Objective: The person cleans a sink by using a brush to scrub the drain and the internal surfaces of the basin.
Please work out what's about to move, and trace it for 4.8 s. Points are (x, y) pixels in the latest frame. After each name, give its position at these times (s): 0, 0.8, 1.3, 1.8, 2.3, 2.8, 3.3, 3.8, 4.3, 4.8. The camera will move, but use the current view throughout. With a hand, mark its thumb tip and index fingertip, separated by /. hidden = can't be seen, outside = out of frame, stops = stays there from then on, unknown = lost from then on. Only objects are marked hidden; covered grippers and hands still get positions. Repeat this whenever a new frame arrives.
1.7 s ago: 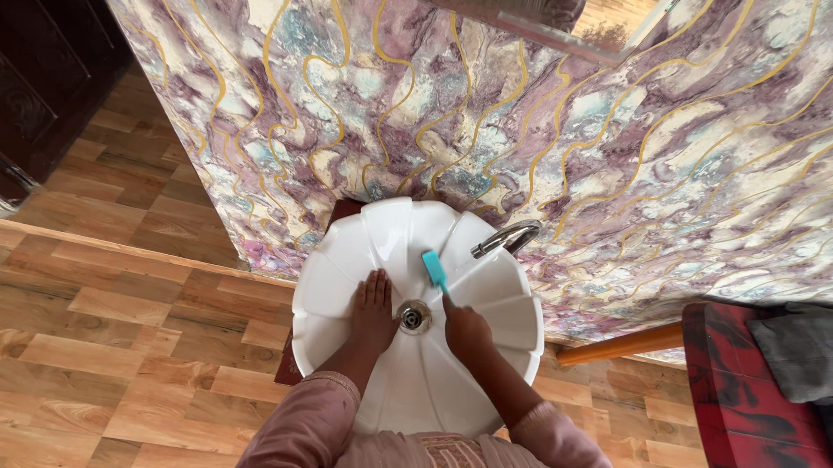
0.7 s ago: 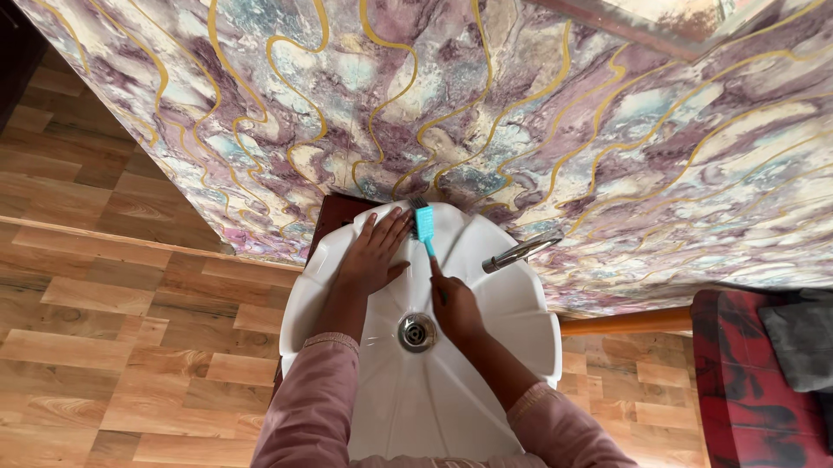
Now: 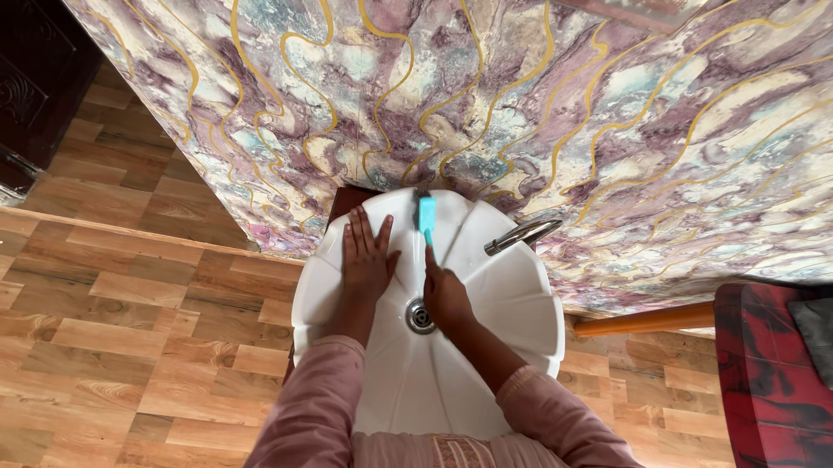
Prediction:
turquoise scrub brush: (428, 230) (416, 247) (408, 254) (418, 228) (377, 239) (428, 316) (392, 276) (370, 220) (494, 258) (503, 303)
left hand: (400, 249)/(385, 209) (392, 264)/(386, 227) (392, 278)/(385, 241) (387, 282)/(371, 237) (378, 276)/(355, 229) (367, 272)/(355, 232) (353, 258)/(341, 226) (356, 258)/(342, 224) stops
right hand: (429, 278)/(431, 247) (419, 288)/(420, 256) (416, 292)/(419, 259) (424, 275)/(428, 242) (392, 279)/(395, 250) (448, 343)/(445, 323) (409, 307)/(409, 277) (388, 256)/(390, 231) (492, 302)/(502, 279) (502, 341)/(510, 323)

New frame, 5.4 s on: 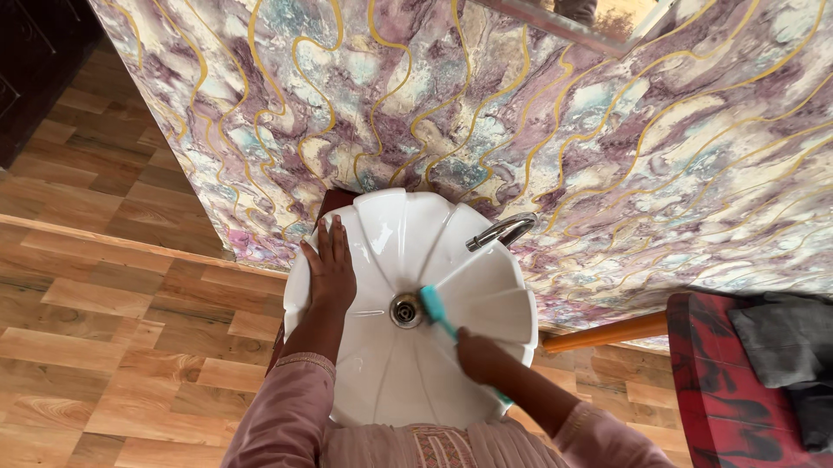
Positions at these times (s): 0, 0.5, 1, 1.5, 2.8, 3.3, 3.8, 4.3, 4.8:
turquoise scrub brush: (440, 319) (386, 294) (409, 234) (453, 236) (374, 254) (431, 351) (367, 281) (474, 260) (434, 342)
left hand: (343, 263)/(338, 227) (341, 262)/(336, 226) (346, 262)/(342, 226) (347, 265)/(345, 228) (342, 286)/(327, 242) (337, 287)/(322, 243) (319, 281)/(309, 236) (323, 283)/(312, 236) (323, 277)/(314, 232)
right hand: (462, 343)/(467, 334) (420, 322)/(427, 308) (411, 280)/(422, 272) (462, 281)/(468, 264) (390, 288)/(398, 280) (462, 362)/(464, 357) (394, 314)/(398, 306) (478, 295)/(482, 281) (463, 358)/(465, 345)

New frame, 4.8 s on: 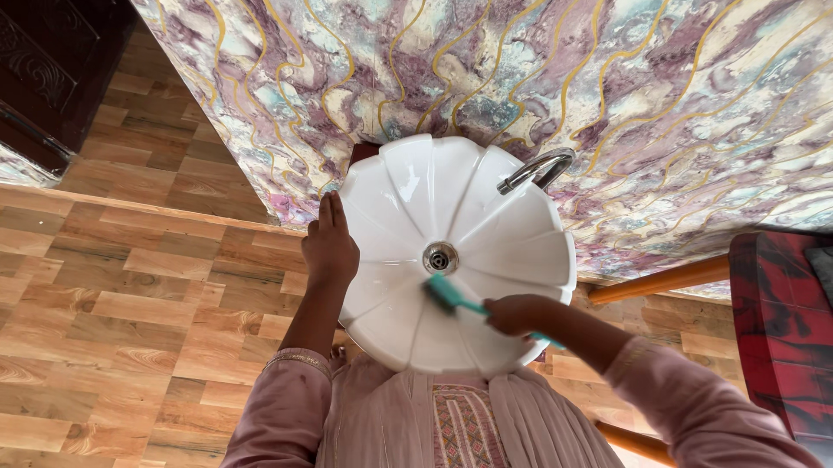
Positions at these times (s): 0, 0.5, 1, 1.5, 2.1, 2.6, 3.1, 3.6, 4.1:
turquoise scrub brush: (458, 300) (380, 282) (439, 229) (523, 217) (493, 229) (421, 295) (389, 239) (450, 222) (416, 232)
left hand: (343, 238)/(330, 193) (337, 239)/(323, 192) (340, 238)/(326, 192) (340, 241)/(327, 195) (340, 241)/(325, 195) (339, 239)/(324, 193) (337, 231)/(323, 191) (344, 210)/(331, 190) (339, 215)/(320, 187)
right hand: (488, 315)/(491, 302) (411, 315)/(418, 303) (462, 250)/(467, 244) (533, 257)/(540, 236) (503, 269)/(508, 249) (462, 313)/(456, 297) (407, 280)/(410, 276) (451, 259)/(460, 255) (418, 261)/(429, 265)

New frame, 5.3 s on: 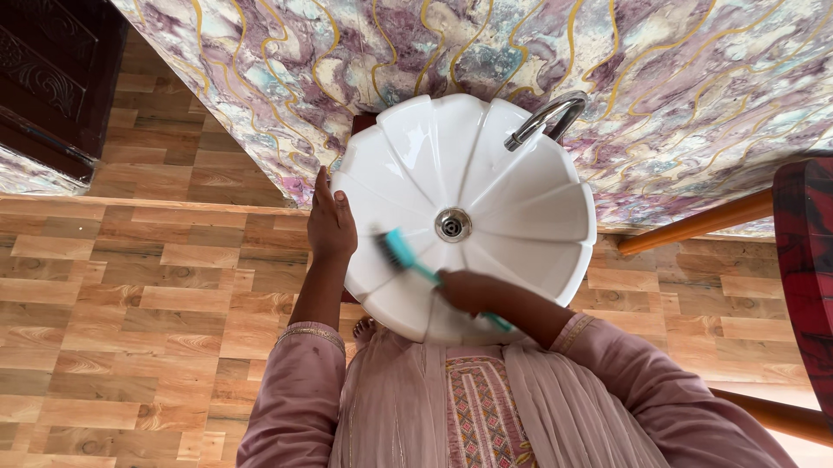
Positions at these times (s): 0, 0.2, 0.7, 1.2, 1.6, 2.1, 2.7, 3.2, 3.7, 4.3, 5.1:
turquoise scrub brush: (411, 263) (404, 267) (488, 203) (431, 256) (504, 200) (531, 202) (539, 231) (429, 298) (403, 273) (395, 170) (400, 204)
left hand: (340, 189)/(320, 165) (339, 188)/(321, 165) (341, 188)/(323, 166) (341, 188)/(324, 170) (343, 188)/(327, 170) (344, 186)/(327, 168) (346, 186)/(326, 169) (352, 188)/(329, 171) (370, 195)/(338, 172) (381, 184)/(386, 156) (401, 208)/(406, 191)
right hand: (430, 291)/(442, 291) (442, 288)/(452, 282) (508, 225)/(506, 209) (463, 276)/(450, 255) (517, 229)/(514, 209) (539, 231)/(535, 216) (553, 252)/(545, 232) (470, 307)/(455, 290) (439, 291)/(431, 270) (512, 250)/(520, 225) (530, 241)/(528, 239)

